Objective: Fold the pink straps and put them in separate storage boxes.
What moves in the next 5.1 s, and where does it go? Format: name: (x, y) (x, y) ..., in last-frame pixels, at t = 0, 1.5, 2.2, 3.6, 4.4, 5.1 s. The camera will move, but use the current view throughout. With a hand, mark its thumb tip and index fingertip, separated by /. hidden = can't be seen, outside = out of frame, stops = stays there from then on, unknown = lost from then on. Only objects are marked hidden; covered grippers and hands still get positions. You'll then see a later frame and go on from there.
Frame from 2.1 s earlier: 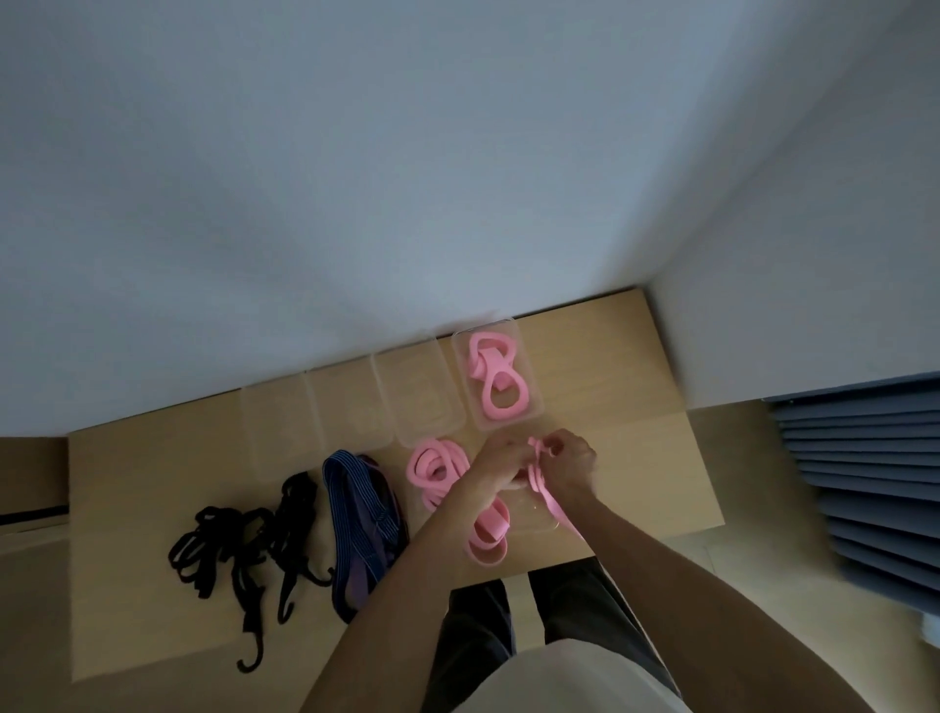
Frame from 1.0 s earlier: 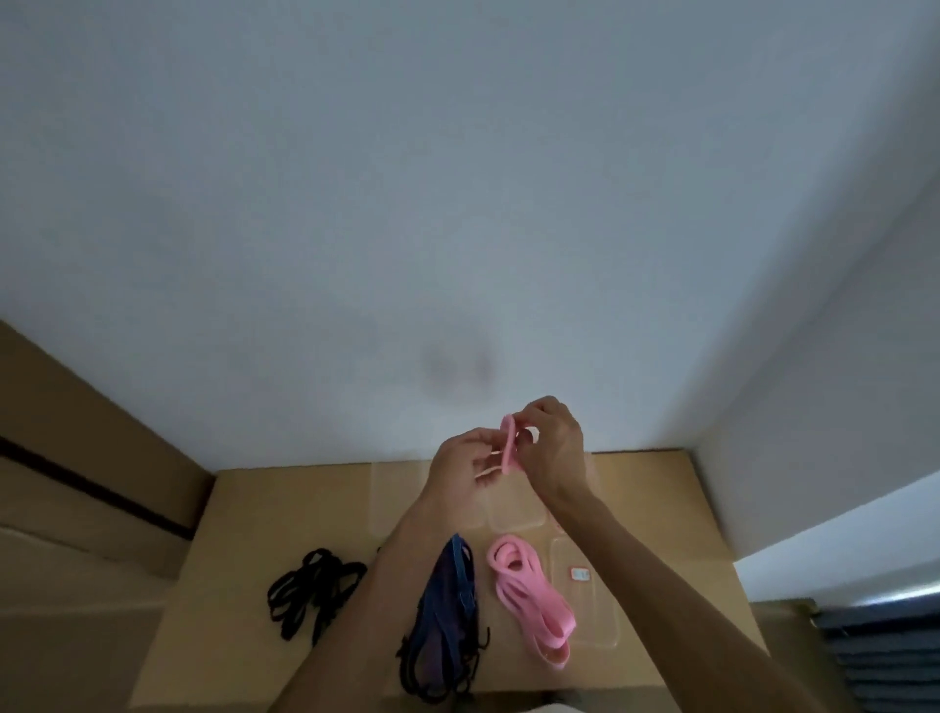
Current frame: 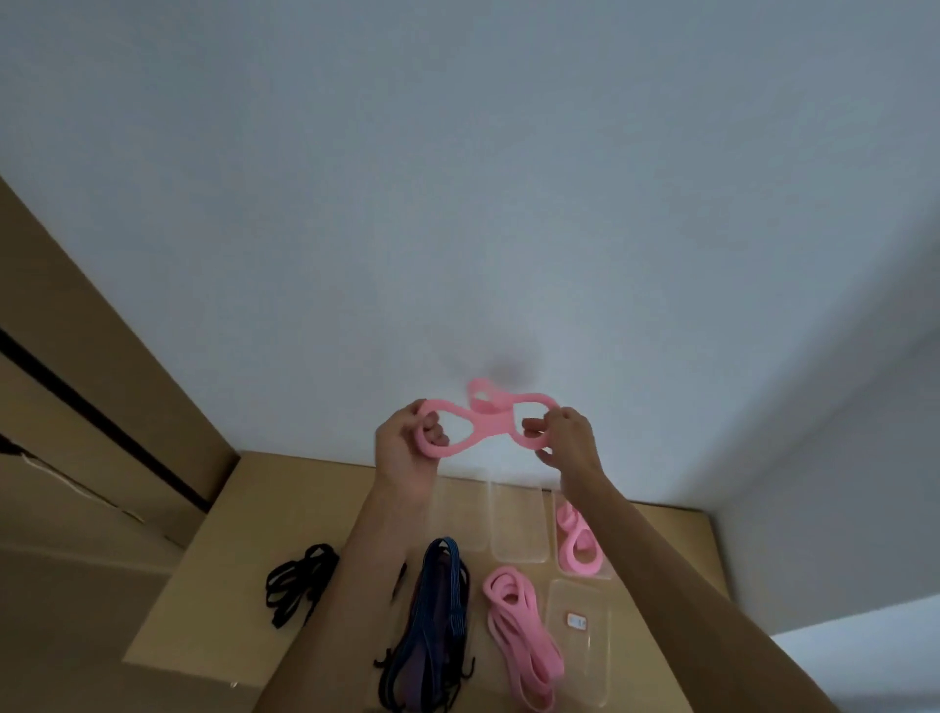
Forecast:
pink figure-eight strap: (488, 418) (477, 439) (495, 452) (505, 443) (513, 447) (520, 456)
left hand: (430, 429)/(434, 414) (461, 416)/(481, 393) (459, 432)/(469, 437) (485, 451)/(509, 438) (470, 452)/(464, 450) (504, 451)/(499, 472)
right hand: (551, 421)/(535, 420) (498, 466)/(482, 477) (523, 462)/(518, 464) (511, 414)/(505, 439) (560, 444)/(546, 438) (563, 429)/(548, 443)

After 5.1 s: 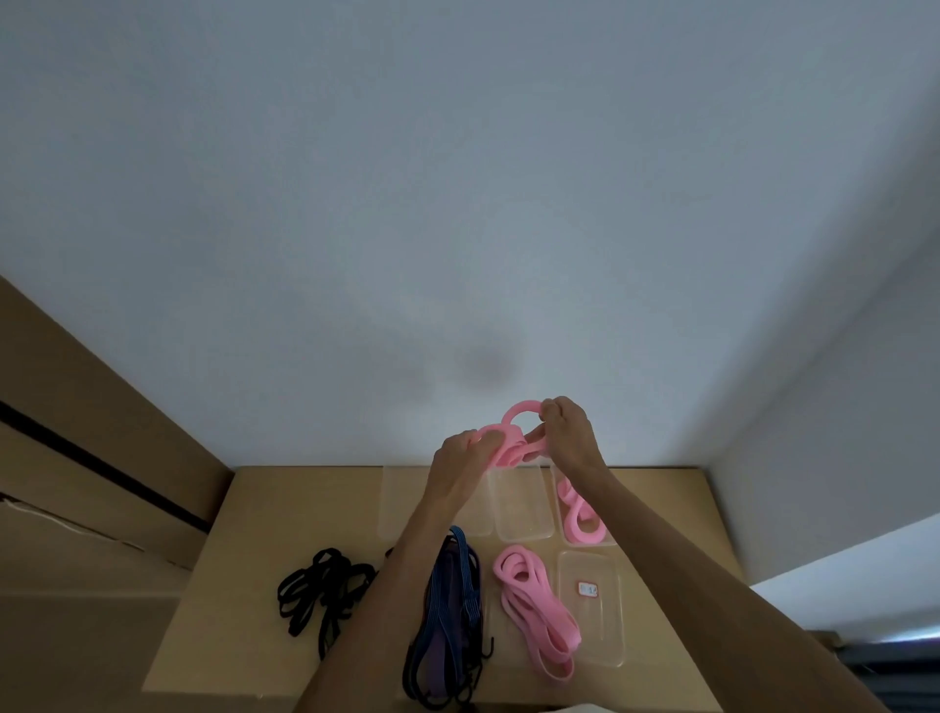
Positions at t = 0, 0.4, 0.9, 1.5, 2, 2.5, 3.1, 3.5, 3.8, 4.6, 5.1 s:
pink figure-eight strap: (514, 438) (519, 463) (515, 467) (592, 491) (586, 490) (586, 495) (586, 503) (591, 493) (590, 494) (594, 505) (594, 505)
left hand: (497, 435)/(495, 457) (520, 456)/(521, 460) (515, 445)/(501, 454) (580, 494)/(588, 484) (586, 501)/(581, 495) (585, 516)/(577, 497) (586, 508)/(575, 486) (592, 523)/(590, 495) (598, 530)/(585, 504) (577, 558)/(576, 562) (578, 599)/(577, 607)
right hand: (553, 406)/(541, 422) (549, 405)/(539, 423) (523, 459)/(551, 432) (601, 495)/(590, 479) (601, 504)/(593, 487) (590, 507)/(586, 488) (586, 516)/(580, 484) (599, 528)/(593, 496) (605, 524)/(597, 488) (636, 569)/(636, 546) (620, 623)/(627, 613)

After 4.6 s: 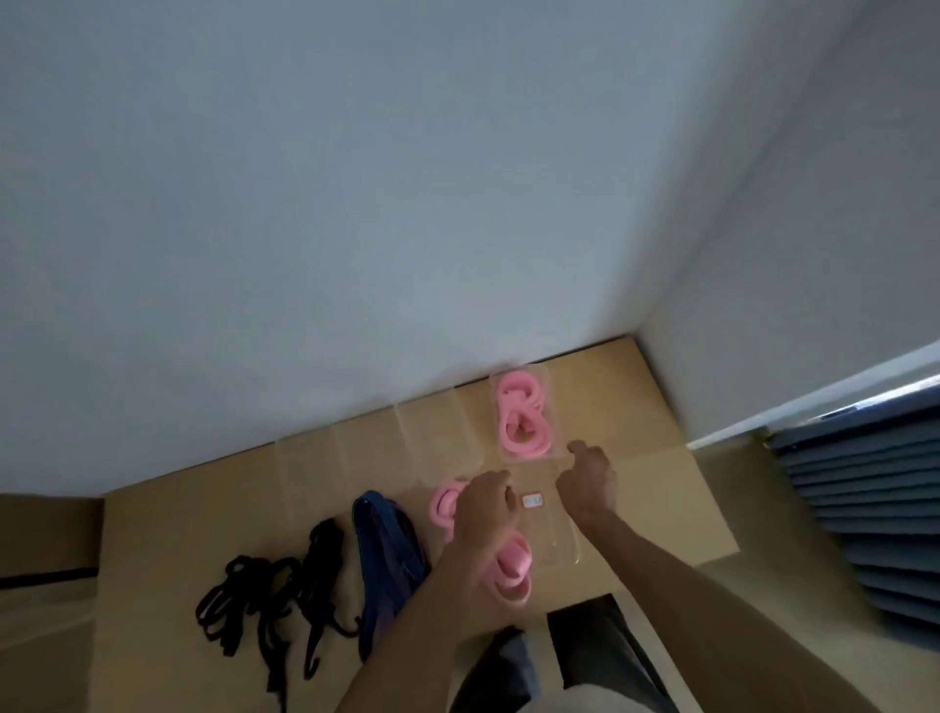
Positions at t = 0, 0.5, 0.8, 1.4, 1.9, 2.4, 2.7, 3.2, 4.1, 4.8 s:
clear lid with label: (540, 515) (536, 516) (553, 528) (596, 529) (597, 466) (526, 415) stops
left hand: (509, 488)/(510, 490) (519, 524)/(519, 534) (540, 510)/(532, 518) (580, 508)/(575, 507) (560, 452)/(570, 454) (490, 419)/(494, 412) (488, 415)/(494, 407) (488, 406)/(495, 416) (491, 383)/(496, 375) (499, 442)/(499, 435)
right hand: (573, 477)/(571, 450) (567, 533)/(573, 516) (578, 538)/(580, 525) (631, 533)/(632, 522) (648, 461)/(639, 441) (563, 404)/(560, 388) (557, 402)/(556, 388) (561, 396)/(553, 389) (540, 387)/(543, 368) (555, 421)/(562, 396)

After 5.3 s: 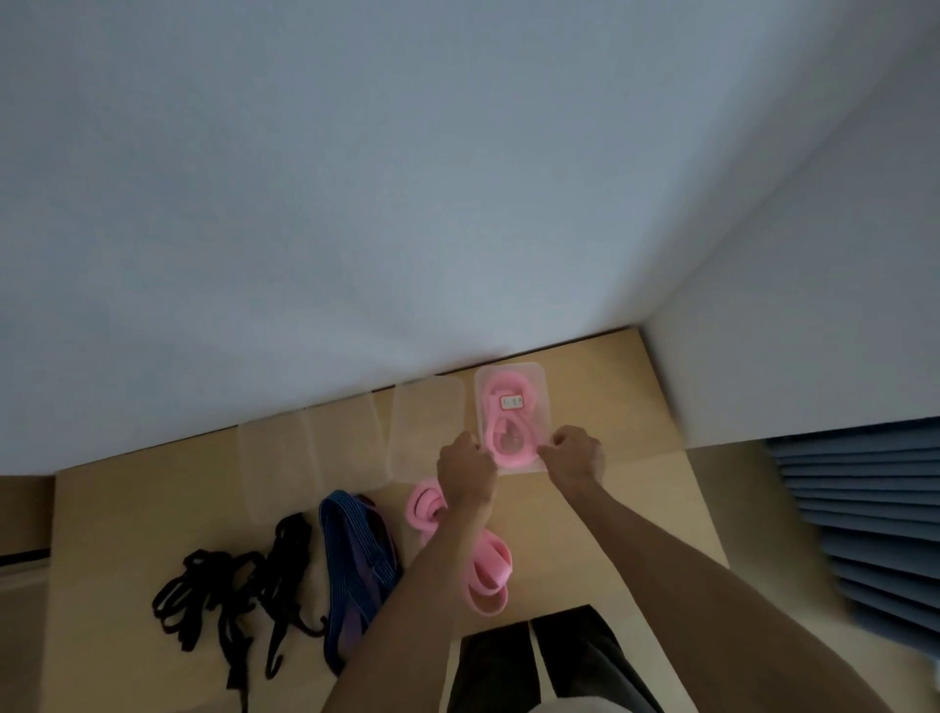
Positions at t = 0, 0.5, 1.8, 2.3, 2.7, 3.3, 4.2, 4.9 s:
clear lid with label: (513, 418) (512, 419) (501, 399) (508, 407) stops
clear plastic storage box: (513, 420) (512, 422) (502, 403) (509, 409) stops
pink figure-eight strap: hidden hidden hidden hidden (453, 542) (457, 541) (459, 545) (344, 552)
left hand: (481, 450)/(483, 455) (513, 426)/(484, 396) (443, 447)/(430, 461) (419, 456)/(426, 467) (421, 530)/(422, 526) (419, 523)/(432, 520) (442, 519)/(433, 531) (285, 522)/(304, 525)
right hand: (544, 450)/(554, 444) (533, 433)/(529, 412) (490, 445)/(492, 386) (491, 436)/(485, 421) (472, 525)/(464, 514) (456, 526)/(466, 507) (481, 526)/(468, 508) (371, 462)/(357, 489)

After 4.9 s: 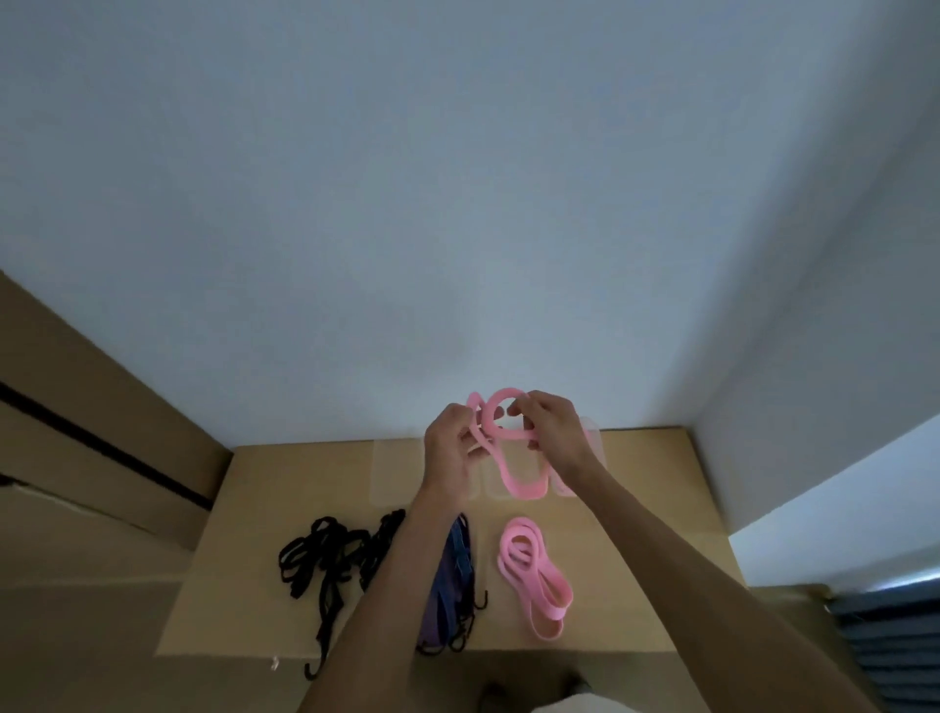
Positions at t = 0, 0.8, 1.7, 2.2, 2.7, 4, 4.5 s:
pink figure-eight strap: (505, 438) (490, 470) (488, 480) (484, 451) (472, 461) (497, 440) (481, 428)
left hand: (479, 415)/(484, 423) (482, 456)/(472, 455) (473, 468)/(480, 451) (473, 442)/(479, 436) (435, 452)/(444, 466) (499, 428)/(488, 460) (462, 435)/(467, 433)
right hand: (522, 402)/(510, 417) (514, 434)/(520, 464) (490, 436)/(491, 461) (525, 479)/(515, 486) (562, 469)/(566, 469) (506, 428)/(503, 441) (515, 423)/(502, 437)

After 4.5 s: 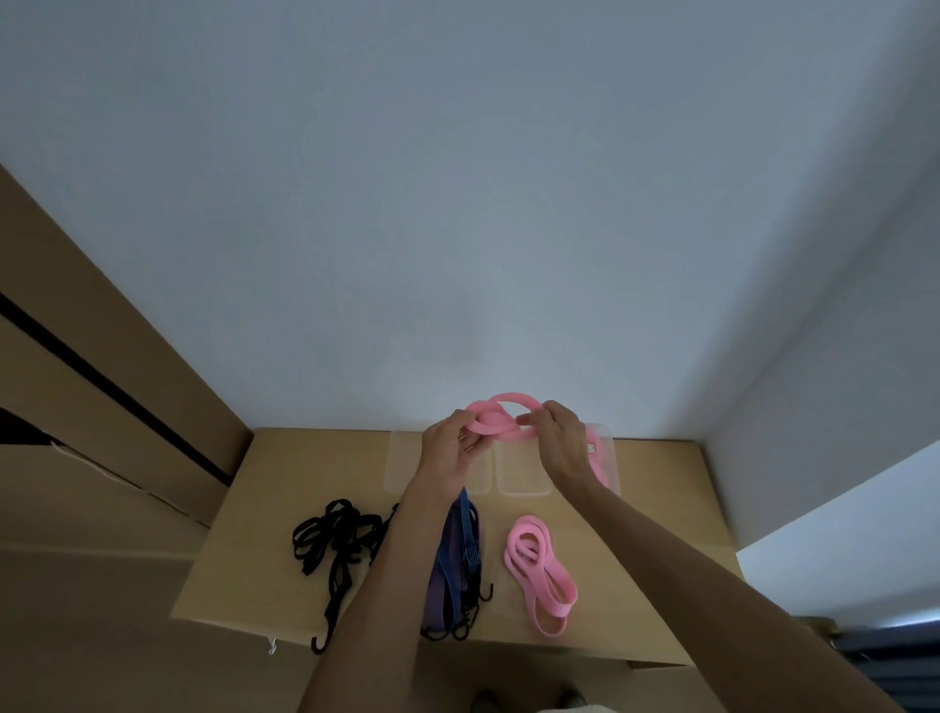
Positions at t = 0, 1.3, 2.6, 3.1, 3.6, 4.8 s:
pink figure-eight strap: (502, 418) (521, 454) (516, 453) (520, 462) (517, 462) (523, 477)
left hand: (484, 423)/(489, 422) (520, 457)/(522, 451) (509, 440)/(507, 431) (512, 446)/(511, 440) (516, 437)/(512, 431) (495, 493)/(496, 504)
right hand: (535, 416)/(522, 429) (550, 412)/(538, 419) (511, 443)/(512, 433) (522, 449)/(520, 444) (520, 450)/(526, 448) (532, 491)/(530, 496)

